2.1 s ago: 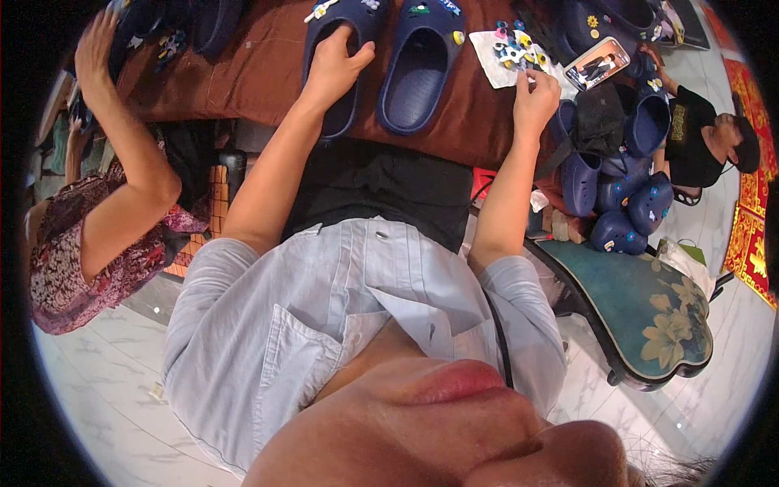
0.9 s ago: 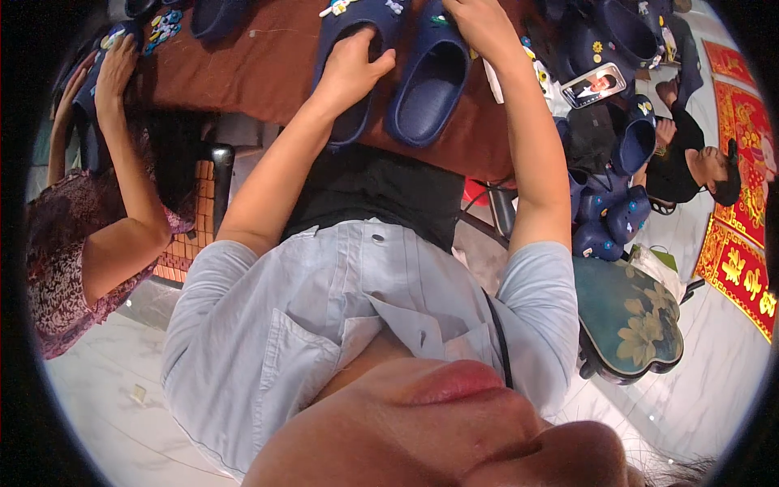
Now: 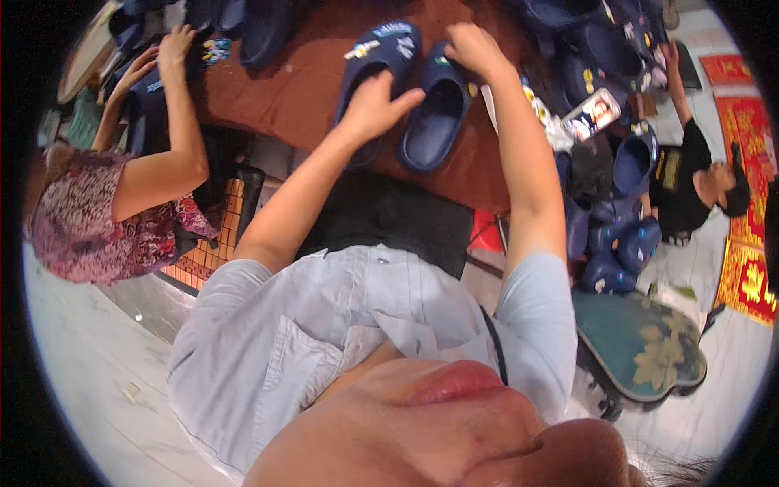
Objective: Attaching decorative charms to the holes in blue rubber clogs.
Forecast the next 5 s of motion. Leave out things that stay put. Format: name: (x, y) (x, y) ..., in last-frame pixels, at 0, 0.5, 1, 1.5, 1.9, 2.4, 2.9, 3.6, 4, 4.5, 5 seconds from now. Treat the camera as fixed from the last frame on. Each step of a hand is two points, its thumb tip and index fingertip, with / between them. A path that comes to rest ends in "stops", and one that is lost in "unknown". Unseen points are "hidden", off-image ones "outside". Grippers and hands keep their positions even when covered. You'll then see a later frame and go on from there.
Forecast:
navy rubber clog: (375, 85) (391, 76) outside hidden hidden hidden hidden hidden hidden hidden hidden
navy rubber clog: (439, 107) (442, 107) outside hidden hidden hidden hidden hidden hidden hidden hidden
navy rubber clog: hidden outside outside outside outside outside outside outside (407, 91) (420, 85) (420, 85)
white bunny charm: hidden outside outside outside outside outside outside outside (434, 66) (438, 72) (438, 72)
round yellow charm: hidden outside outside outside outside outside outside (417, 9) (431, 27) (467, 17) (467, 17)
left hand: (425, 98)/(397, 84) (432, 103)/(411, 94) outside unknown
right hand: (450, 48)/(454, 40) (492, 56)/(491, 53) (496, 66)/(495, 63) (481, 74)/(483, 71) (468, 80)/(470, 75) (478, 74)/(478, 69) (475, 66)/(472, 66) (370, 10)/outside (443, 105)/(436, 92) (455, 130)/(455, 117) (461, 112)/(461, 105)

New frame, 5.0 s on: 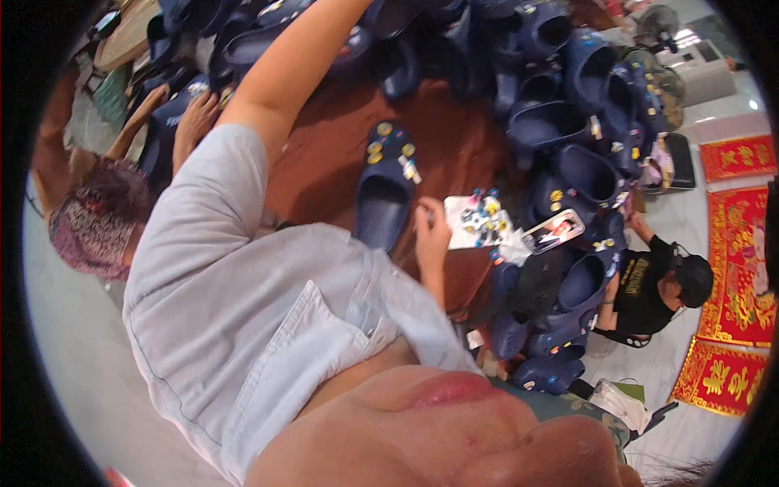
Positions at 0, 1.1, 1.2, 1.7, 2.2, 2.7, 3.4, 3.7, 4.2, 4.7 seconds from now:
white bunny charm: (410, 169) (431, 161) (433, 161) (468, 213) hidden hidden hidden hidden hidden hidden
round yellow charm: (408, 150) (408, 150) (408, 150) (408, 150) (408, 150) (429, 147) (432, 149) (434, 147) hidden hidden
left hand: outside (328, 171)/(336, 138) (330, 168)/(339, 136) (336, 162)/(337, 134) (363, 177)/(367, 168) (376, 183)/(386, 141) (372, 177)/(393, 146) (372, 179)/(395, 147) (373, 179)/(396, 150) (375, 185)/(397, 155)
right hand: (421, 210)/(423, 203) (424, 159)/(434, 159) (431, 163)/(435, 161) (482, 210)/(482, 205) (446, 183)/(464, 182) (415, 144)/(434, 149) (416, 151)/(428, 157) (423, 153)/(432, 158) (426, 157)/(433, 158) (424, 159)/(436, 166)

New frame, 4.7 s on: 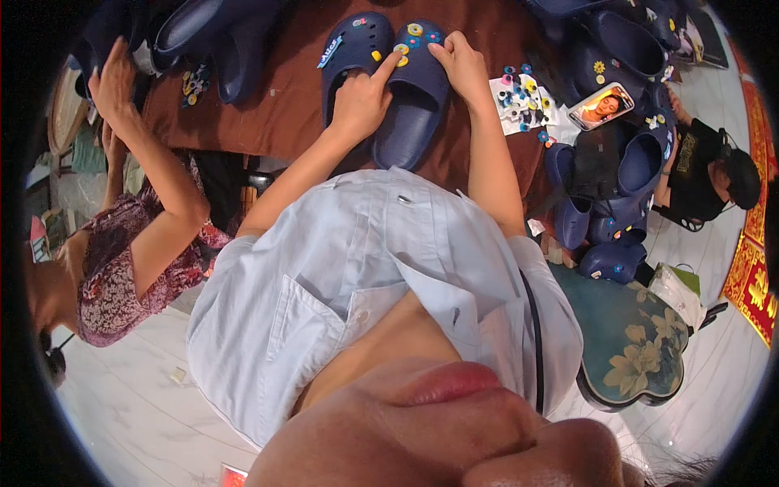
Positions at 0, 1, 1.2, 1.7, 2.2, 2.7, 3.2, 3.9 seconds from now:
right hand: (434, 48)/(449, 52) (460, 42)/(464, 24) (433, 41)/(428, 23) (438, 45)/(438, 40) (489, 74)/(490, 69) (466, 53)/(471, 35) (414, 44)/(411, 36) (499, 71)/(497, 64)

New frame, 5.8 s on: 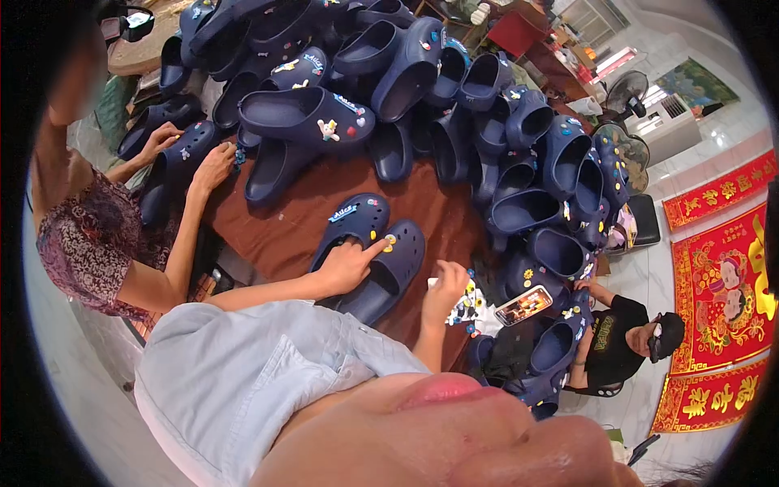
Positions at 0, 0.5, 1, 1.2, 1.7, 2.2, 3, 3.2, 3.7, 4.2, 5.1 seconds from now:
yellow oval charm: (388, 248) (388, 248) (388, 248) (388, 248) (388, 248) (388, 248) (385, 246) (384, 246) (394, 234) (443, 263) hidden
left hand: (366, 268)/(388, 240) (365, 266)/(387, 240) (366, 267)/(387, 237) (367, 266)/(386, 236) (366, 268)/(377, 241) (365, 267)/(376, 242) (367, 272)/(380, 229) (368, 273)/(380, 232) (368, 269)/(377, 237) (364, 268)/(369, 251) (359, 235)/(354, 243)
right hand: (437, 271)/(436, 261) (427, 261)/(436, 243) (399, 252)/(397, 241) (395, 239)/(393, 225) (399, 250)/(395, 243) (435, 274)/(441, 264) (386, 251)/(389, 248) (384, 251)/(388, 246) (400, 227)/(400, 230) (432, 259)/(438, 261) (366, 234)/(371, 225)

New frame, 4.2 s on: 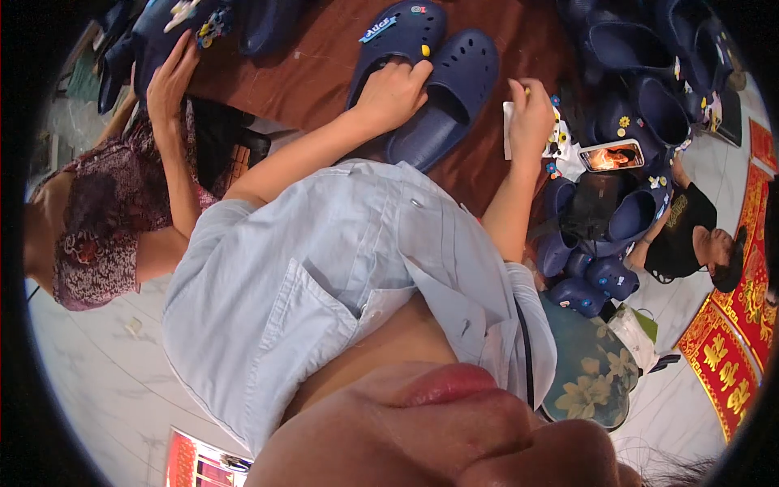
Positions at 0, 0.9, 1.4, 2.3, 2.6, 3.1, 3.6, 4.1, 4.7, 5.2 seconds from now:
navy rubber clog: (394, 56) (389, 57) (390, 62) (387, 68) (386, 64) (382, 66) (381, 64) (380, 68) (389, 63) (388, 68)
small yellow charm: (425, 50) (417, 46) (477, 63) hidden hidden hidden hidden hidden hidden hidden
left hand: (422, 92)/(426, 72) (409, 56)/(405, 66) (410, 59)/(410, 62) (415, 57)/(420, 55) (407, 56)/(410, 54) (401, 57)/(400, 54) (401, 56)/(399, 54) (406, 59)/(403, 56) (406, 54)/(402, 51) (411, 58)/(405, 53)
right hand: (509, 81)/(516, 84) (419, 53)/(424, 41) (472, 66)/(479, 59) (416, 17)/(406, 2) (410, 19)/(408, 14) (397, 11)/outside outside outside stops

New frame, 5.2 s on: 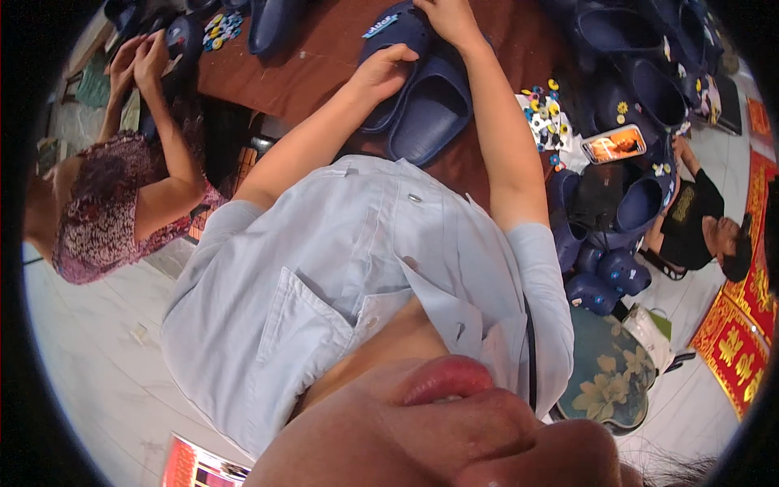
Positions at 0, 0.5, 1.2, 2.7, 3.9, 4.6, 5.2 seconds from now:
blue Alice lettering charm: (380, 26) (373, 33) (558, 129) hidden hidden hidden hidden
white bunny charm: hidden hidden hidden (531, 127) (483, 66) (479, 49) (478, 49)
left hand: (413, 55)/(407, 49) (421, 57)/(424, 45) (427, 49)/(429, 62) (396, 91)/(413, 77) (429, 79)/(458, 61) stops
right hand: outside (383, 29)/(384, 22) (556, 127)/(561, 127) (540, 140)/(542, 126) (493, 61)/(496, 59) (481, 52)/(490, 53) (475, 52)/(493, 39)

